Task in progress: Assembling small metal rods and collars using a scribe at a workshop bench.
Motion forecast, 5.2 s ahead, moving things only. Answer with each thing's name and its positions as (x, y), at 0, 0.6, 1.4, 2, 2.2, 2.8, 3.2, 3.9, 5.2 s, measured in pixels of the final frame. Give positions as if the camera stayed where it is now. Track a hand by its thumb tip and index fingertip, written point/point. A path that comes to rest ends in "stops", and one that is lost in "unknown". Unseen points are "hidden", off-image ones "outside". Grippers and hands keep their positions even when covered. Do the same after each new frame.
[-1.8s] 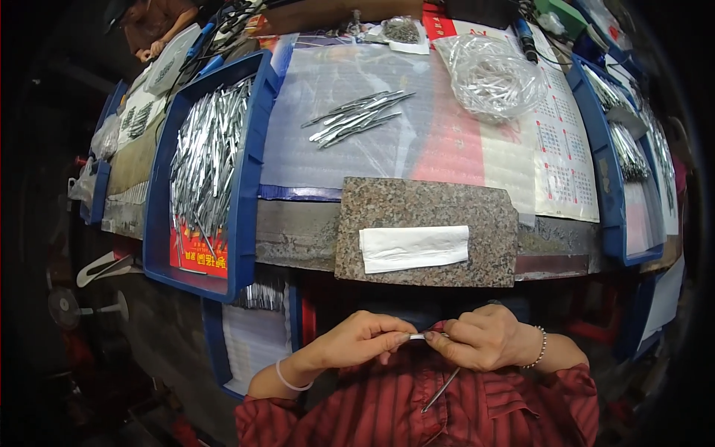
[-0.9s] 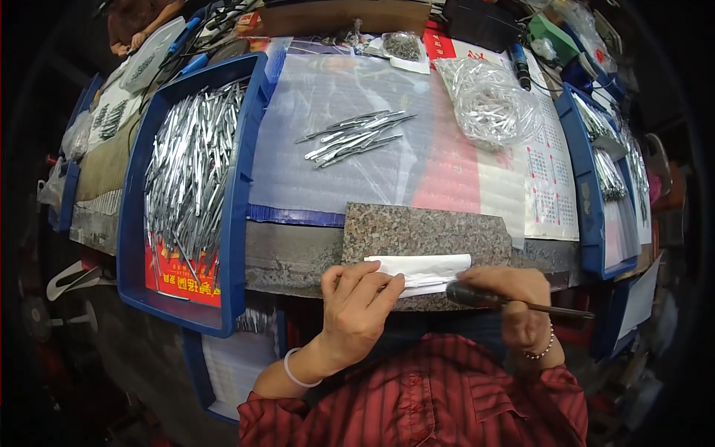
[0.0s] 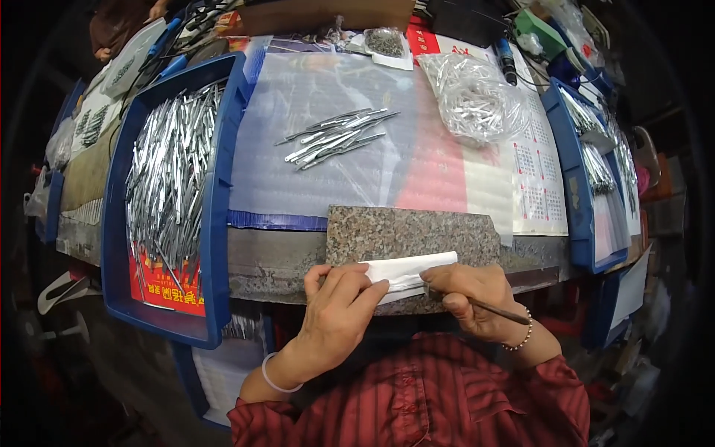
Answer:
dark-handled scribe tool: (475, 302) (430, 312) (405, 320) (537, 313) (552, 381) (529, 421) (517, 425) (501, 332) (487, 340)
slim silver metal rod: (402, 284) (373, 290) (384, 288) (392, 286) (390, 287) (388, 278) (365, 300) hidden hidden
left hand: (371, 300)/(382, 288) (359, 297)/(362, 289) (349, 299)/(352, 291) (347, 295)/(349, 290) (345, 295)/(347, 291) (340, 288)/(342, 286) (314, 317)/(319, 315) (207, 330)/(206, 329) (325, 132)/(311, 134)
right hand: (431, 301)/(437, 289) (389, 315)/(403, 301) (361, 315)/(376, 300) (516, 307)/(495, 308) (584, 395)/(568, 397) unknown

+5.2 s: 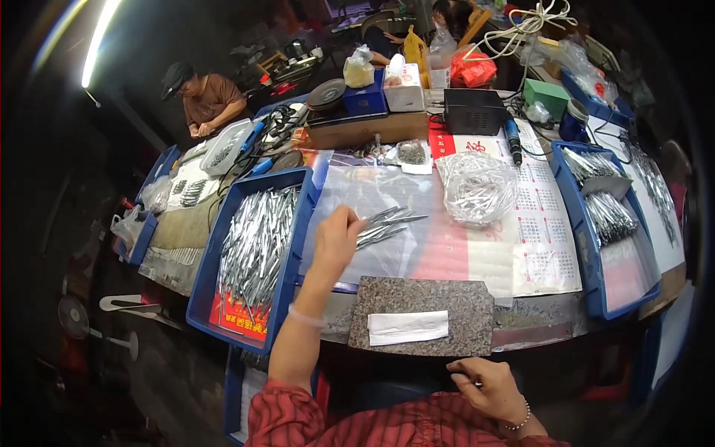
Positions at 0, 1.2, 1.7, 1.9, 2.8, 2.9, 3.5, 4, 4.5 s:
dark-handled scribe tool: (476, 382) (505, 323) (506, 339) (506, 331) (468, 188) (469, 187) (468, 307) (455, 355) (471, 380)
slim silver metal rod: hidden (467, 362) (460, 375) (458, 370) (365, 365) (364, 368) (406, 379) (421, 390) (422, 381)
short silver metal collar: hidden hidden hidden hidden hidden hidden (419, 349) (430, 356) (436, 371)
left hand: (364, 225)/(355, 226) (311, 420)/(336, 413) (372, 385)/(381, 365) (380, 369)/(384, 347) (356, 363)/(360, 355) (355, 365)/(360, 355) (413, 369)/(421, 352) (425, 379)/(427, 376) (404, 358)/(422, 351)
right hand: (455, 379)/(454, 368) (496, 322)/(496, 331) (493, 337)/(495, 343) (493, 332)/(495, 338) (479, 198)/(479, 194) (479, 197)/(478, 194) (436, 324)/(437, 320) (423, 371)/(420, 361) (440, 386)/(440, 366)

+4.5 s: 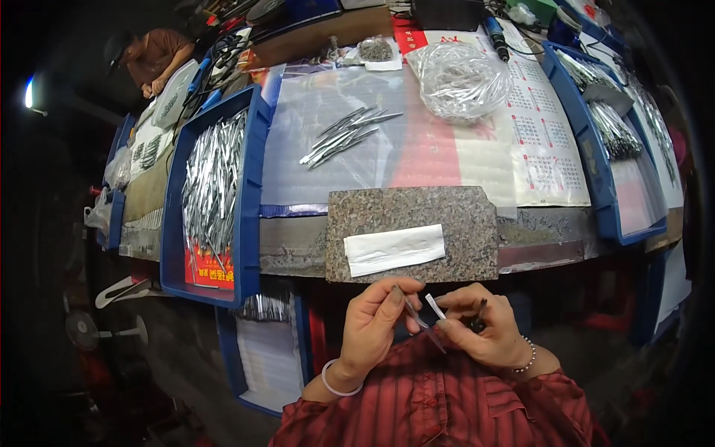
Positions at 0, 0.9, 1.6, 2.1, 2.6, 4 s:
dark-handled scribe tool: (479, 316) (451, 356) (497, 295) (473, 277) (392, 294) (471, 286)
slim silver metal rod: (420, 322) (405, 310) (395, 268) (402, 265) (389, 264) (393, 315)
short silver metal collar: (436, 307) (418, 315) (416, 263) (423, 260) (411, 257) (414, 306)
left hand: (394, 295)/(416, 284) (402, 306)/(412, 300) (379, 276)/(378, 265) (381, 277)/(379, 265) (362, 278)/(360, 267) (359, 327)/(354, 323)
right hand: (444, 326)/(441, 301) (432, 332)/(422, 316) (461, 311)/(464, 294) (432, 280)/(434, 256) (369, 298)/(370, 276) (433, 298)/(426, 293)

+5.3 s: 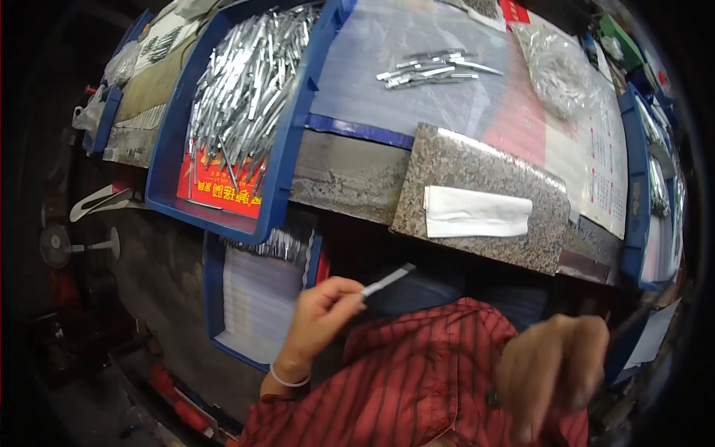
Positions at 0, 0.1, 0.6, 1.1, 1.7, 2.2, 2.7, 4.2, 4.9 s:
dark-handled scribe tool: (592, 341) (591, 339) (589, 333) (553, 310) (567, 306) (567, 302) (545, 282) hidden (518, 360)
slim silver metal rod: (382, 284) (316, 267) hidden hidden hidden hidden hidden hidden hidden
slim silver metal rod: hidden hidden hidden hidden hidden (486, 74) (510, 286) (496, 290) (480, 290)
short silver metal collar: (400, 273) (327, 255) hidden hidden hidden hidden hidden hidden hidden
short silver metal collar: hidden hidden hidden hidden hidden hidden hidden (510, 299) (489, 299)
left hand: (362, 299)/(368, 294) (300, 286)/(303, 282) (252, 242)/(247, 239) (370, 223)/(378, 207) (432, 54)/(422, 48) (481, 87)/(474, 77) (491, 297)/(505, 274) (496, 299)/(499, 290) (481, 299)/(492, 285)

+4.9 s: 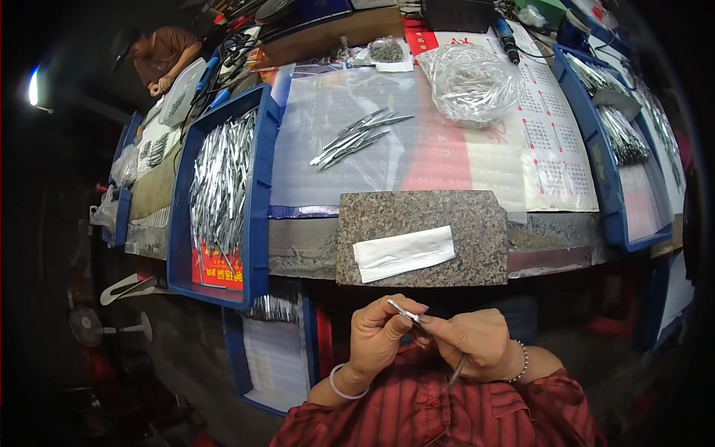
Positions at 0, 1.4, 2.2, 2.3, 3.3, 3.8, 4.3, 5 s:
dark-handled scribe tool: (460, 367) (451, 284) (501, 255) (499, 257) (409, 268) (473, 254) (471, 278) (467, 291)
slim silver metal rod: (404, 313) (373, 282) (406, 262) (409, 262) (379, 261) (401, 266) (399, 307) (361, 323)
short silver metal collar: (416, 318) (389, 272) (424, 255) (427, 257) (424, 260) (423, 261) (419, 301) (376, 313)
folded white tissue: (404, 253) (404, 253) (400, 253) (402, 252) (397, 240) (398, 252) stops
left hand: (403, 320)/(420, 307) (348, 293)/(358, 299) (378, 274)/(386, 256) (381, 274)/(388, 255) (371, 276)/(370, 265) (368, 277)/(368, 268) (367, 316)/(364, 313) (336, 337)/(339, 332)
right hand: (437, 338)/(424, 315) (413, 294)/(405, 268) (520, 244)/(480, 241) (519, 246)/(480, 243) (373, 277)/(383, 258) (442, 250)/(446, 247) (434, 300)/(431, 292) (439, 304)/(427, 299)

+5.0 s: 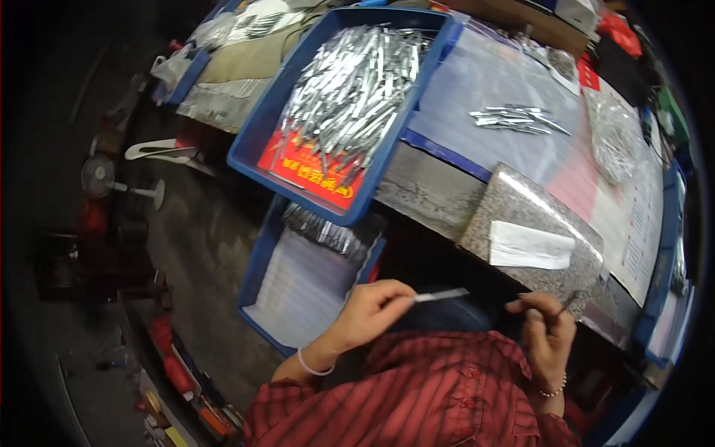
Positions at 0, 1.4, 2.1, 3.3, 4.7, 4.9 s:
dark-handled scribe tool: (559, 313) (577, 298) (609, 327) (628, 145) (538, 367) (513, 364)
slim silver metal rod: hidden hidden (583, 146) (468, 311) (522, 303) (516, 307)
left hand: (405, 299)/(409, 294) (500, 250)/(510, 217) (566, 153)/(561, 146) (463, 302)/(466, 303) (515, 285)/(529, 284) (514, 287)/(523, 289)
right hand: (529, 313)/(521, 303) (567, 292)/(572, 277) (586, 316)/(596, 295) (630, 158)/(629, 156) (528, 336)/(537, 322) (513, 341)/(523, 323)

